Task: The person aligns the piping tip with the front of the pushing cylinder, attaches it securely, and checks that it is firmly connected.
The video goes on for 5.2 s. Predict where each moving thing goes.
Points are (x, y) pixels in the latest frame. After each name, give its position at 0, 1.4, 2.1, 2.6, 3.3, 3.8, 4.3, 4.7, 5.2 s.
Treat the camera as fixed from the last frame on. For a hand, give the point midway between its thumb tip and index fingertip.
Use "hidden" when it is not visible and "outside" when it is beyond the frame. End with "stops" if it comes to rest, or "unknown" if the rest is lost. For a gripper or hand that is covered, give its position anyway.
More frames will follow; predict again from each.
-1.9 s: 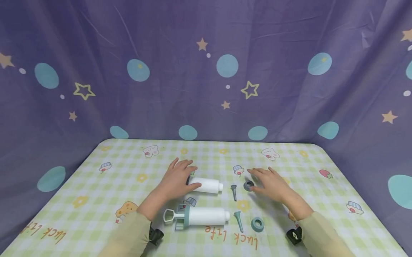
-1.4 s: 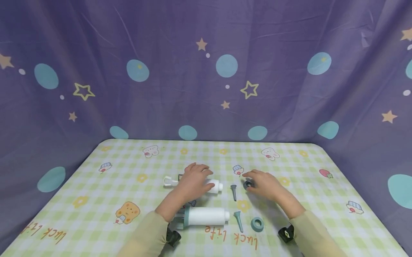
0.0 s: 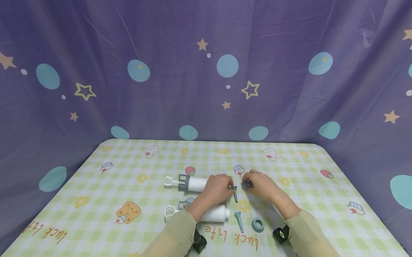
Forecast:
white piping cylinder with gray handle: (200, 185) (200, 185) (200, 185) (200, 185) (200, 185) (202, 185) (202, 182) (205, 174) (205, 169)
gray piping tip: (235, 193) (229, 170) (227, 170) (230, 172) (231, 172) (231, 174) (232, 175) (236, 177) (236, 170)
gray screw ring: (247, 184) (237, 173) (232, 172) (232, 172) (231, 171) (230, 173) (230, 175) (231, 174) (230, 170)
left hand: (229, 189) (217, 170) (216, 171) (221, 172) (224, 174) (213, 184) (211, 182) (214, 174) (216, 169)
right hand: (241, 185) (231, 173) (227, 173) (226, 173) (225, 172) (225, 173) (225, 173) stops

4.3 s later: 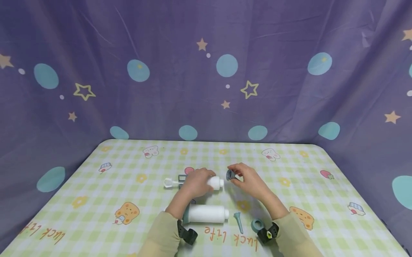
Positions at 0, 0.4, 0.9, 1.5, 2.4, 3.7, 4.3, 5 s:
white piping cylinder with gray handle: (201, 182) (204, 175) (204, 170) (204, 168) (205, 165) stops
gray piping tip: (232, 176) (236, 178) (235, 170) (237, 170) (238, 170) hidden (240, 169) (240, 168)
gray screw ring: (230, 175) (230, 174) (229, 170) (229, 168) stops
left hand: (210, 183) (214, 174) (215, 169) (216, 168) stops
right hand: (224, 173) (224, 173) (223, 170) (224, 169) (224, 167) (229, 169) (225, 167) (228, 163)

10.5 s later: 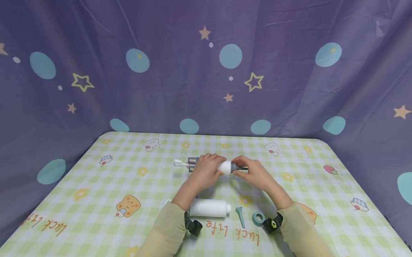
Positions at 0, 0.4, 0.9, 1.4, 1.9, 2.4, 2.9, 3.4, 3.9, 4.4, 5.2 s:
teal piping tip: (241, 216) (241, 216) (241, 216) (241, 216) (241, 216) (241, 216) (241, 218) (242, 215) (237, 191) (227, 176) (225, 162)
teal screw ring: (259, 218) (259, 218) (259, 218) (259, 218) (259, 218) (259, 218) (257, 218) (257, 218) (252, 198) (240, 179) (232, 166)
left hand: (221, 166) (220, 169) (219, 171) (221, 171) (232, 186) (236, 208) (235, 209) (235, 207) (230, 186) (218, 173) (214, 161)
right hand: (227, 168) (227, 170) (227, 175) (231, 171) (241, 186) (247, 210) (249, 218) (249, 220) (244, 198) (233, 179) (226, 166)

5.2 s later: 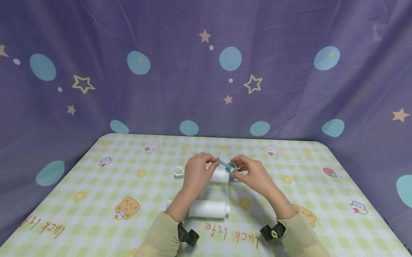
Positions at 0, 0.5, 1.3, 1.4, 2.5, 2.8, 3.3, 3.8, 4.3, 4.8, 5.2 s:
white piping cylinder with teal handle: (203, 208) (203, 208) (203, 208) (203, 208) (203, 208) (203, 208) (203, 208) (206, 212) (206, 197) (209, 187) (209, 181)
teal piping tip: (224, 164) (226, 165) (230, 168) (230, 168) (232, 172) (235, 179) (237, 189) (237, 194) (236, 191) (242, 187) (244, 181)
teal screw ring: (231, 168) (230, 167) (231, 168) (231, 168) (231, 172) (234, 179) (236, 189) (236, 194) (235, 191) (234, 185) (235, 180)
left hand: (214, 163) (217, 166) (222, 171) (222, 171) (222, 171) (218, 179) (218, 203) (215, 214) (215, 197) (218, 186) (219, 181)
right hand: (225, 168) (225, 168) (223, 169) (223, 170) (225, 173) (229, 180) (231, 188) (231, 194) (228, 192) (226, 185) (227, 181)

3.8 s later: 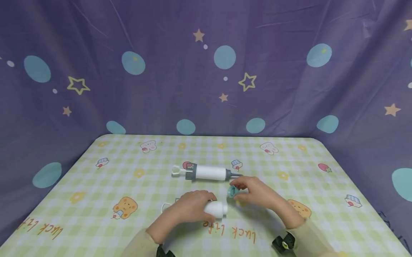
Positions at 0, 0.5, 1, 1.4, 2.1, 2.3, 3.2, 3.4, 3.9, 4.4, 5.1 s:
white piping cylinder with teal handle: (200, 209) (201, 193) (203, 184) (203, 179) (204, 175) stops
teal piping tip: (233, 191) (232, 188) (237, 184) (239, 178) (241, 174) stops
teal screw ring: (232, 191) (231, 188) (230, 182) (230, 177) (232, 173) stops
left hand: (211, 211) (211, 195) (214, 184) (215, 179) (217, 176) stops
right hand: (227, 191) (224, 189) (222, 182) (223, 178) (225, 174) (224, 175) (224, 171) (225, 175) (226, 174) (231, 174) (227, 172)

